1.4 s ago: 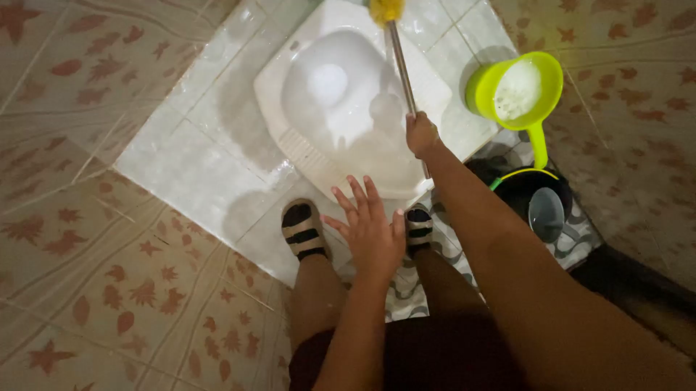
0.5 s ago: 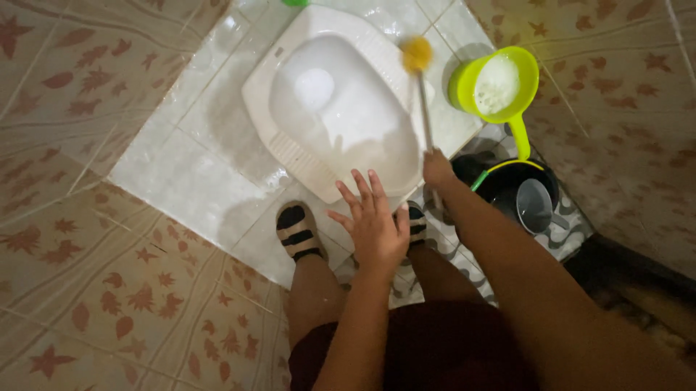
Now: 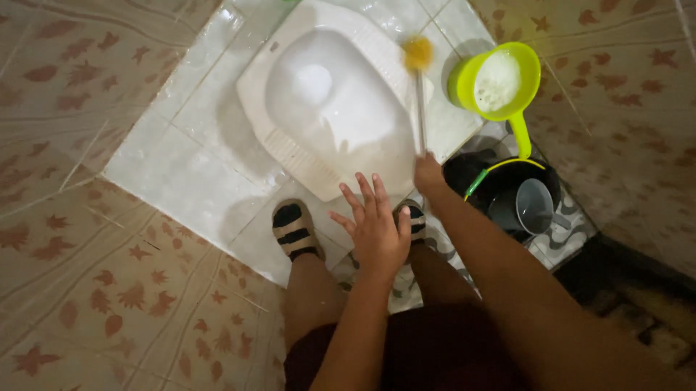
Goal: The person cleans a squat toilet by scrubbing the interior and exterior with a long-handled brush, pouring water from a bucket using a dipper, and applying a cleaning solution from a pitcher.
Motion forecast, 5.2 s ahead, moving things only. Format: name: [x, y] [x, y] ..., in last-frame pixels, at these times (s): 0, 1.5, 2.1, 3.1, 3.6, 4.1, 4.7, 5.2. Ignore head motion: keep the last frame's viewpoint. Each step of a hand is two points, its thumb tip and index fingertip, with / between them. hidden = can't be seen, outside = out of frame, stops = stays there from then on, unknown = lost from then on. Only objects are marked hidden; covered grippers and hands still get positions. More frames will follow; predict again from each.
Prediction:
long-handled toilet brush with yellow head: [421, 111] [416, 95] [402, 73] [407, 79] [389, 73] [419, 102] [444, 101] [483, 78]
left hand: [406, 210]/[375, 178] [408, 206]/[378, 173] [406, 209]/[376, 176] [410, 207]/[379, 171] [407, 205]/[376, 171] [400, 202]/[364, 170] [394, 200]/[357, 170] [392, 197]/[354, 168]
right hand: [414, 169]/[417, 164] [441, 145]/[445, 139] [439, 129]/[447, 129] [442, 134]/[452, 132] [434, 125]/[444, 122] [455, 131]/[466, 128] [485, 103]/[500, 93] [551, 105]/[563, 98]

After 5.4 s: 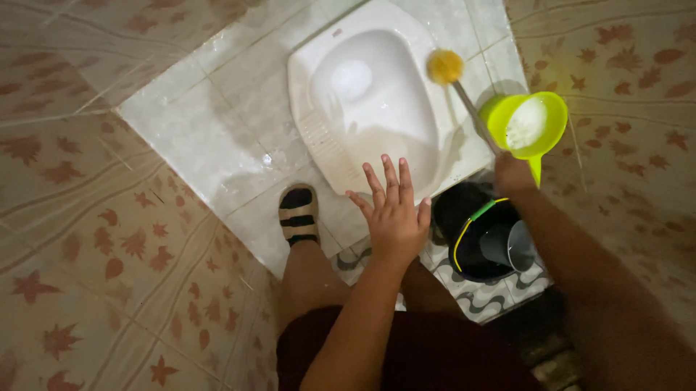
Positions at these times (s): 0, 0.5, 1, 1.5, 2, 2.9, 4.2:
long-handled toilet brush with yellow head: [473, 113] [438, 91] [414, 69] [380, 74] [360, 99] [354, 117] [385, 55]
left hand: [426, 198]/[401, 160] [403, 200]/[373, 164] [395, 194]/[360, 161] [390, 192]/[354, 160] [391, 190]/[354, 158] [393, 190]/[357, 157] [395, 188]/[360, 154]
right hand: [497, 170]/[501, 160] [429, 139]/[429, 144] [409, 122]/[412, 128] [396, 128]/[404, 129] [392, 139]/[402, 137] [396, 147]/[405, 143] [408, 109]/[421, 106]

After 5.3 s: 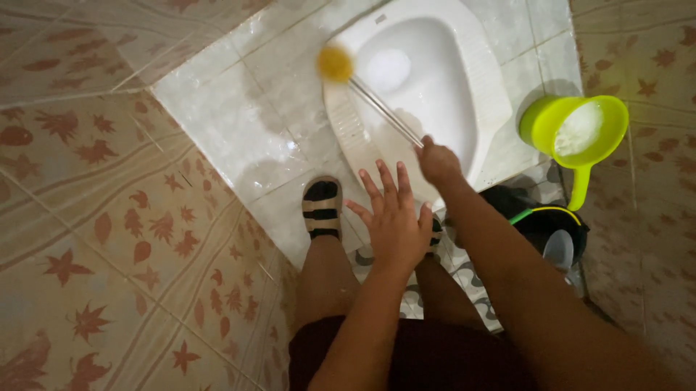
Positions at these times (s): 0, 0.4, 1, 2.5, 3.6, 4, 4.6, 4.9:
long-handled toilet brush with yellow head: [383, 110] [367, 122] [426, 64] [425, 64] [371, 97] [362, 114] [428, 76] [426, 78]
left hand: [427, 204]/[399, 163] [427, 204]/[399, 164] [427, 203]/[400, 162] [430, 201]/[405, 160] [429, 197]/[405, 157] [429, 197]/[407, 155] [431, 203]/[413, 159] [431, 202]/[414, 158]
right hand: [423, 143]/[432, 143] [409, 153]/[419, 148] [435, 117]/[439, 124] [423, 119]/[428, 127] [408, 131]/[419, 134] [401, 143]/[410, 145] [423, 128]/[418, 138] [413, 126]/[406, 137]

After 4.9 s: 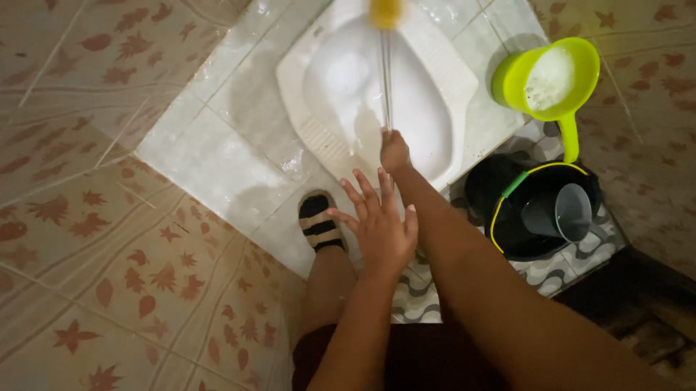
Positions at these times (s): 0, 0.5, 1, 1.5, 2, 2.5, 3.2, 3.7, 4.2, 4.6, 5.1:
long-handled toilet brush with yellow head: [387, 78] [394, 78] [403, 92] [418, 107] [420, 112] [425, 108] [408, 110] [372, 100] [338, 119] [327, 131] [322, 122]
left hand: [410, 207]/[379, 170] [412, 211]/[382, 172] [412, 211]/[383, 172] [413, 212]/[386, 173] [415, 211]/[389, 173] [416, 212]/[391, 173] [386, 209]/[354, 171] [351, 206]/[314, 174] [355, 204]/[315, 171] [355, 206]/[315, 174] [351, 204]/[307, 177]
right hand: [389, 129]/[387, 139] [389, 133]/[382, 143] [397, 138]/[381, 143] [398, 153]/[383, 155] [400, 157]/[384, 159] [402, 152]/[388, 153] [395, 158]/[389, 167] [391, 148]/[393, 149] [384, 135]/[393, 131] [376, 145]/[382, 138] [372, 137]/[379, 129]

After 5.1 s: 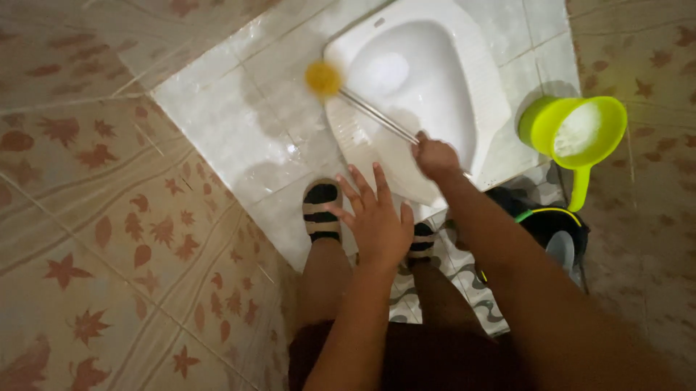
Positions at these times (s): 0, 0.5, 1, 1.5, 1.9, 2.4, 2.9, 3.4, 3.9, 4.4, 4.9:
long-handled toilet brush with yellow head: [374, 113] [396, 87] [415, 109] [388, 125] [401, 180] [409, 172] [398, 163] [397, 157] [399, 146] [412, 142] [418, 146]
left hand: [406, 204]/[373, 166] [399, 201]/[363, 165] [399, 201]/[362, 166] [401, 205]/[365, 168] [403, 206]/[366, 169] [415, 213]/[368, 172] [417, 219]/[370, 172] [418, 222]/[381, 174] [423, 221]/[385, 173] [424, 220]/[387, 173] [428, 222]/[391, 173]
right hand: [419, 142]/[426, 137] [437, 116]/[448, 110] [444, 142]/[455, 140] [414, 174]/[420, 176] [425, 220]/[427, 217] [434, 215]/[438, 212] [430, 211]/[431, 206] [427, 204]/[432, 204] [432, 201]/[436, 197] [435, 197]/[437, 196] [441, 201]/[443, 200]

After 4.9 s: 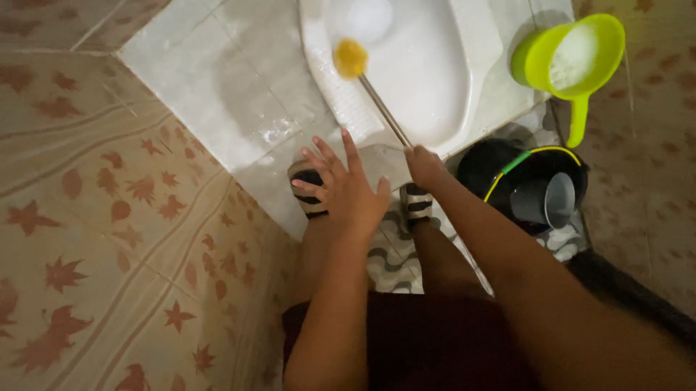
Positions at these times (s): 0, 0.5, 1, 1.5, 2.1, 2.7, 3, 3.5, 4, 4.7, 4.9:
long-handled toilet brush with yellow head: [383, 109] [388, 122] [396, 132] [375, 138] [357, 86] [374, 102] [387, 114] [387, 106] [386, 105] [387, 115] [414, 163]
left hand: [386, 179]/[341, 131] [386, 176]/[341, 127] [387, 174]/[343, 128] [386, 172]/[338, 127] [385, 175]/[341, 128] [388, 172]/[344, 124] [388, 172]/[341, 125] [390, 173]/[344, 125] [389, 174]/[353, 125] stops
right hand: [411, 163]/[414, 162] [419, 179]/[415, 166] [426, 181]/[422, 175] [419, 172]/[421, 164] [393, 136]/[398, 133] [407, 153]/[407, 146] [417, 159]/[417, 152] [414, 151]/[417, 147] [411, 152]/[410, 141] [414, 172]/[414, 157] [428, 191]/[428, 180]

